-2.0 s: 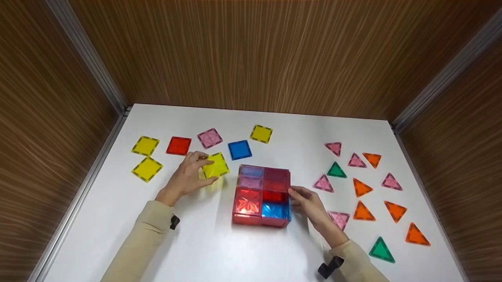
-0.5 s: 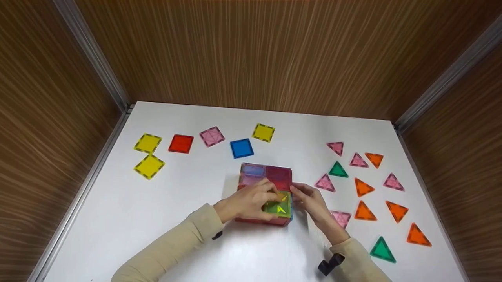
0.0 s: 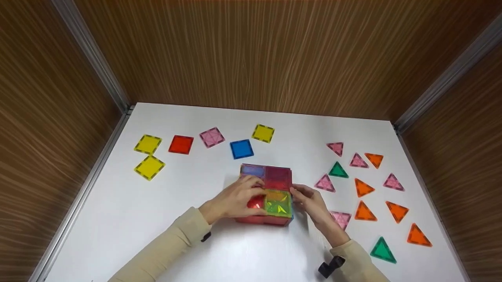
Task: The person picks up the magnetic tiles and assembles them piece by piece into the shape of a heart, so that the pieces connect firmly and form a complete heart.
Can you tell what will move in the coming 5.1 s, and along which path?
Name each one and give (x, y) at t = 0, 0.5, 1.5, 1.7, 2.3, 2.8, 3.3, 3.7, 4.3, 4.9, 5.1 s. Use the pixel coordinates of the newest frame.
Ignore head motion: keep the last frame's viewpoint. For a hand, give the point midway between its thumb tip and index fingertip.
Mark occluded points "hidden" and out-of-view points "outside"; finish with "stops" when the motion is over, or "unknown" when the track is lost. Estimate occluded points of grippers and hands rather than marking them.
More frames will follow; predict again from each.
yellow square tile: (278, 203) (278, 203) (219, 194) (212, 191) (204, 187) stops
multicolored magnetic tile box: (264, 194) (264, 194) (207, 188) (201, 184) (194, 181) stops
pink triangle tile: (342, 219) (342, 219) (342, 219) (342, 219) (342, 219) (342, 219) (340, 219) (340, 219) (316, 211) (271, 200) (260, 197)
left hand: (272, 201) (257, 185) (200, 176) (193, 173) (200, 174) (213, 183) stops
right hand: (294, 185) (294, 188) (237, 180) (231, 177) (231, 179) (292, 196) (339, 214) (345, 221) (319, 214) (276, 202) (266, 200)

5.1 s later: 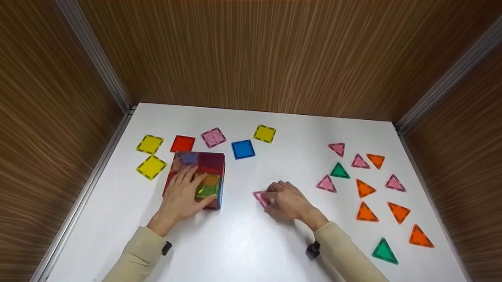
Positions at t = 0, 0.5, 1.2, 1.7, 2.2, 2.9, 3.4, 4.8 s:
pink triangle tile: (326, 184) (326, 184) (324, 184) (324, 185) (296, 193) (275, 197) stops
green triangle tile: (339, 172) (339, 172) (339, 172) (339, 172) (339, 172) (339, 172) (339, 172) (317, 182)
left hand: (215, 183) (222, 184) (265, 195) (266, 196) (267, 194) (272, 193) stops
right hand: (267, 200) (264, 198) (325, 188) (331, 186) (303, 195) (281, 199) (289, 195) (319, 184)

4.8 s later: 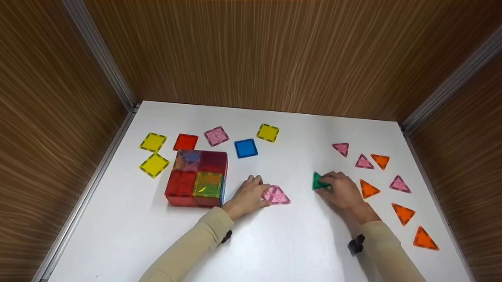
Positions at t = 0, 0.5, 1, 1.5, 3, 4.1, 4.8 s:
pink triangle tile: (268, 193) (269, 192) (269, 193) (269, 193) (266, 172) stops
pink triangle tile: (278, 197) (278, 197) (279, 197) (280, 197) (276, 171) stops
green triangle tile: (320, 183) (292, 193) (290, 193) (290, 193) (286, 174) stops
left hand: (274, 193) (276, 192) (277, 194) (277, 193) (267, 170) stops
right hand: (322, 184) (295, 197) (293, 198) (293, 196) (295, 173) (312, 175) (368, 191)

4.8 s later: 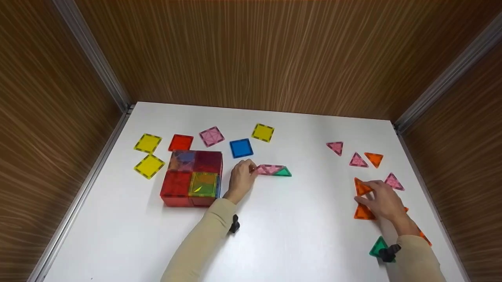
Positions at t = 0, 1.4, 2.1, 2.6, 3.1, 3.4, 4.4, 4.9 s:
orange triangle tile: (362, 187) (275, 196) (269, 196) (270, 196) (271, 196) (271, 196) (265, 195) (264, 196)
orange triangle tile: (362, 213) (362, 213) (362, 213) (362, 213) (363, 211) (363, 211) (298, 203) (275, 200)
left hand: (262, 168) (262, 169) (261, 168) (263, 178) (274, 196) (276, 196) (269, 197) (269, 198)
right hand: (362, 189) (281, 199) (276, 200) (317, 199) (358, 206) (358, 207) (296, 201) (280, 198)

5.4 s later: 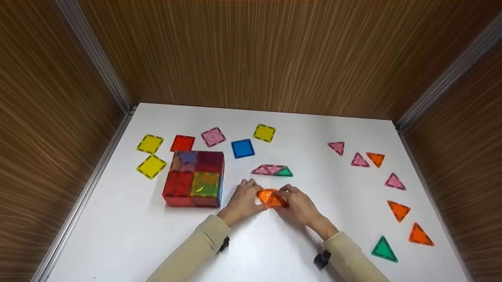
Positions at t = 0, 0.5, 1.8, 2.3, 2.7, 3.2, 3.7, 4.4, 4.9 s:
green triangle tile: (384, 250) (384, 250) (381, 247) (352, 221) (321, 204) (294, 197) (288, 194) (288, 196) (290, 191)
right hand: (279, 199) (309, 209) (376, 241) (349, 219) (319, 202) (292, 198) (288, 196) (287, 199) (292, 192)

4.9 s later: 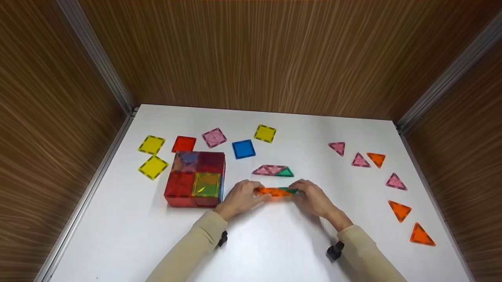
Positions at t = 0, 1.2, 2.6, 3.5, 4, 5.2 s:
orange triangle tile: (278, 193) (273, 182) stops
orange triangle tile: (420, 236) (420, 236) (419, 235) (390, 210) (339, 198) (271, 210)
left hand: (272, 191) (263, 181) stops
right hand: (293, 192) (318, 191) (418, 231) (389, 208) (339, 199) (270, 212)

